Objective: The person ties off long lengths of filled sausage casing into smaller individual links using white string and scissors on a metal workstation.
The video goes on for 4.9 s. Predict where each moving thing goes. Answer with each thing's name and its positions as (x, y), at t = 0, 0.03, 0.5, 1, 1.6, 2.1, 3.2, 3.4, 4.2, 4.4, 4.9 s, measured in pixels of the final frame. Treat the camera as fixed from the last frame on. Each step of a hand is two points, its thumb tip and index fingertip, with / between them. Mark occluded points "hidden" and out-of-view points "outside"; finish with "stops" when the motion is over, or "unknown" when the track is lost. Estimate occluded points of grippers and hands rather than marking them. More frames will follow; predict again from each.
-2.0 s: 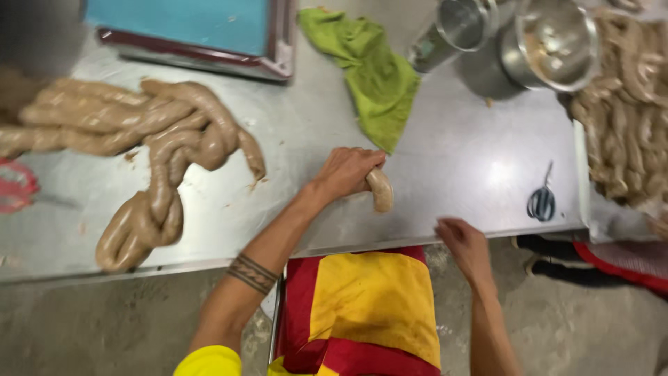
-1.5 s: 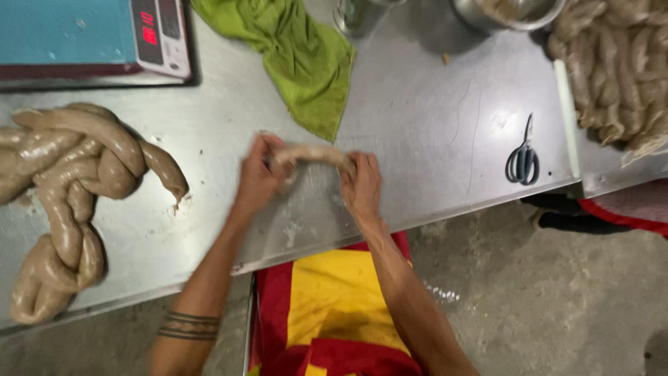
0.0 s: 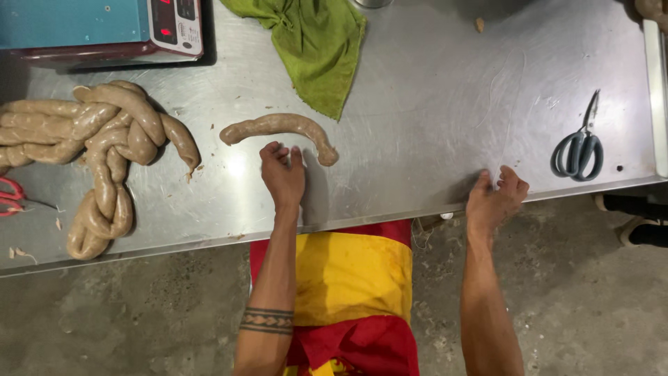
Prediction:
short sausage piece: (284, 123) (284, 123) (276, 121) (277, 129) (272, 132) stops
green cloth: (316, 47) (316, 47) (316, 47) (316, 47) (316, 47) (316, 47) (309, 82) (300, 33) (288, 65) stops
white string length: (514, 115) (514, 115) (514, 115) (514, 115) (502, 133) (492, 148) (475, 168) (476, 177) (476, 267) (427, 243) (348, 208)
left hand: (301, 148)/(286, 145) (300, 146)/(283, 144) (309, 150)/(306, 148) (309, 165)/(322, 170) (330, 192)/(341, 194) outside (354, 147)/(337, 108) (342, 83)/(319, 50) (393, 247)/(385, 255) (386, 242)/(377, 244) (305, 155)/(304, 149)
right hand: (484, 175)/(498, 169) (481, 170)/(498, 164) (362, 145)/(366, 137) (296, 141)/(296, 121) (409, 144)/(421, 132) (488, 189)/(507, 182) (469, 198)/(472, 198) (473, 206)/(471, 204) (555, 287)/(554, 286) (472, 278)/(487, 250) (392, 271)/(385, 273)

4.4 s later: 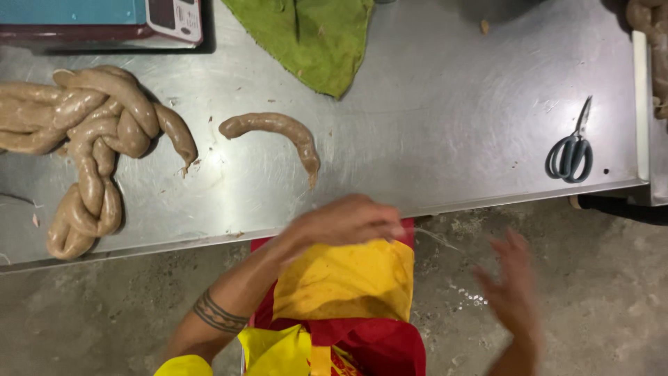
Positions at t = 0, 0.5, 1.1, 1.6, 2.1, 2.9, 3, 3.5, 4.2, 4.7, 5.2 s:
short sausage piece: (282, 123) (282, 123) (265, 123) (277, 126) (272, 122) (268, 129) stops
white string length: (433, 236) (348, 201) (382, 218) (366, 254) (330, 200) (368, 188) (363, 191) (310, 199) (341, 203) (351, 188) (327, 192)
left hand: (400, 237)/(388, 239) (311, 147)/(309, 140) (321, 148)/(323, 119) (337, 206)/(352, 195) (321, 174)/(303, 170) (281, 187)/(282, 201) (279, 193)/(277, 201) (272, 183)/(267, 172) (302, 187)/(306, 195) (287, 185)/(278, 188) (320, 196)/(314, 185)
right hand: (476, 270)/(491, 243) (397, 264)/(390, 266) (455, 278)/(447, 281) (406, 305)/(400, 305) (340, 210)/(332, 203) (436, 192)/(427, 192) (436, 196)/(427, 196) (333, 214)/(326, 213) (368, 226)/(363, 201) (403, 198)/(389, 190) (337, 199)/(329, 178)

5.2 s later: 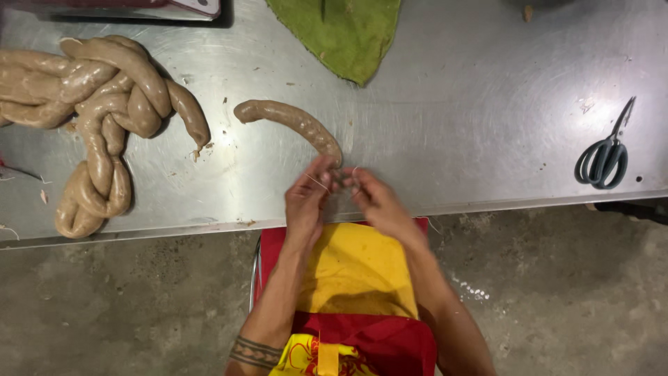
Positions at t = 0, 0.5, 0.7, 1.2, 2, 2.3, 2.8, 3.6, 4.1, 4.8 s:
white string length: (342, 180) (350, 193) (368, 176) (326, 204) (330, 201) (332, 187) (345, 174) (311, 198) (337, 197) (367, 200)
left hand: (335, 182)/(329, 170) (323, 168)/(319, 173) (308, 174)/(306, 175) (320, 200)/(325, 180) (319, 172)/(313, 182) (302, 172)/(294, 187) (289, 188)/(286, 192) (298, 185)/(288, 179) (300, 183)/(298, 193) (293, 189)/(294, 185)
right hand: (353, 188)/(347, 165) (387, 215)/(374, 206) (424, 201)/(413, 199) (371, 220)/(359, 218) (356, 213)/(346, 207) (379, 211)/(368, 208) (398, 193)/(386, 187) (344, 233)/(336, 237) (393, 210)/(378, 193) (430, 208)/(419, 205)

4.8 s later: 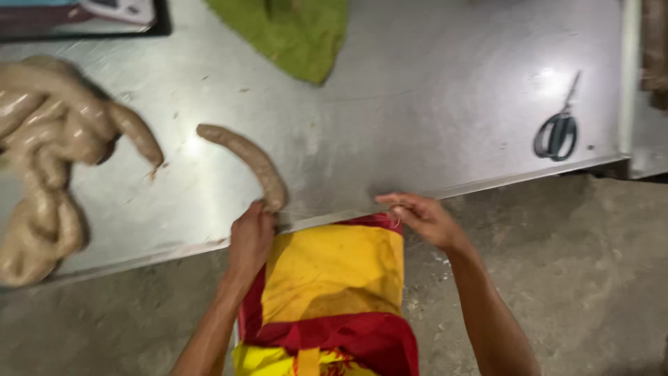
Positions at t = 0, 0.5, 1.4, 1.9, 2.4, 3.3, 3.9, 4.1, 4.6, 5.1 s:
short sausage piece: (253, 156) (253, 156) (253, 156) (253, 156) (271, 149) (387, 131) (398, 132) (370, 135) (408, 133) (407, 132)
black-handled scissors: (558, 126) (564, 126) (292, 248) (500, 111) (560, 89) stops
white string length: (339, 212) (348, 189) (324, 234) (322, 213) (322, 213) (322, 213) (459, 149) (439, 210) (456, 159) (422, 213)
left hand: (266, 212)/(267, 207) (262, 223)/(261, 217) (250, 235)/(251, 234) (156, 99)/(127, 48) (306, 167)/(302, 139) (335, 154)/(339, 145) (412, 144)/(420, 123) (416, 144)/(421, 121) (398, 149)/(414, 101) (402, 139)/(407, 121)
right hand: (402, 209)/(392, 208) (553, 124)/(594, 131) (316, 238)/(313, 248) (494, 129)/(517, 129) (393, 154)/(388, 130) (349, 140)/(350, 105) (464, 172)/(501, 151) (489, 286)/(481, 278) (488, 161)/(510, 140) (462, 294)/(452, 278)

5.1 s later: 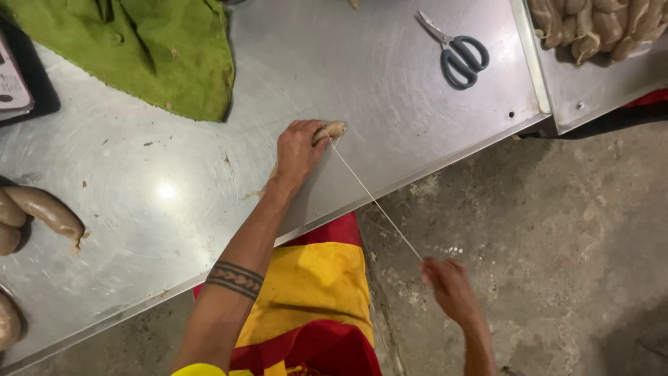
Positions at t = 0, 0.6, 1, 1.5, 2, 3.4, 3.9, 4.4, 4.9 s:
short sausage piece: (318, 136) (318, 134) (299, 153) (297, 155) (290, 168) (286, 141) (293, 147) (284, 151) (292, 139)
white string length: (376, 202) (398, 196) (387, 211) (374, 230) (363, 166) (339, 200) (378, 204) (375, 219) (372, 237)
left hand: (328, 138)/(326, 121) (308, 150)/(333, 142) (304, 152)/(299, 121) (294, 165)/(315, 154) (292, 175)/(288, 134) (290, 156)/(299, 147) (295, 162)/(308, 155) (291, 158)/(272, 122) (274, 166)/(297, 149)
right hand: (429, 272)/(416, 259) (476, 277)/(486, 267) (318, 170)/(325, 134) (440, 313)/(432, 311) (406, 145)/(417, 120) (379, 187)/(385, 162) (461, 289)/(458, 286) (324, 141)/(319, 134) (465, 336)/(453, 325)

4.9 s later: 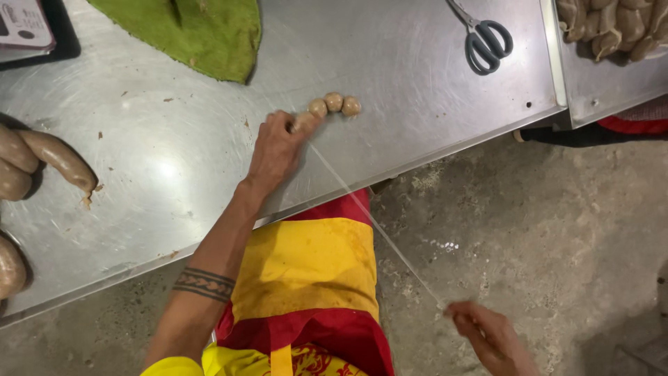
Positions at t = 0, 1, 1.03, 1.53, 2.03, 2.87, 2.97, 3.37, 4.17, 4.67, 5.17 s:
short sausage piece: (317, 110) (311, 117) (309, 117) (312, 125) (312, 116) (315, 110) (311, 106) (309, 115) (304, 114) (302, 113) (303, 119)
white string length: (376, 225) (368, 155) (365, 153) (395, 196) (375, 199) (363, 184) (372, 211) (399, 152) (388, 219) (383, 157) (313, 180)
left hand: (291, 140)/(316, 125) (299, 154)/(269, 92) (302, 153)/(270, 92) (306, 143)/(307, 121) (297, 158)/(307, 121) (307, 140)/(320, 127) (300, 134)/(318, 126) (289, 136)/(280, 96) (286, 145)/(295, 135) (288, 149)/(283, 120) (282, 145)/(288, 116)
right hand: (463, 324)/(452, 313) (416, 122)/(452, 90) (398, 123)/(427, 94) (468, 260)/(460, 252) (460, 243)/(456, 232) (421, 243)/(418, 231) (446, 286)/(437, 278) (488, 166)/(496, 149) (486, 296)/(479, 296) (498, 185)/(503, 169) (384, 250)/(379, 218)

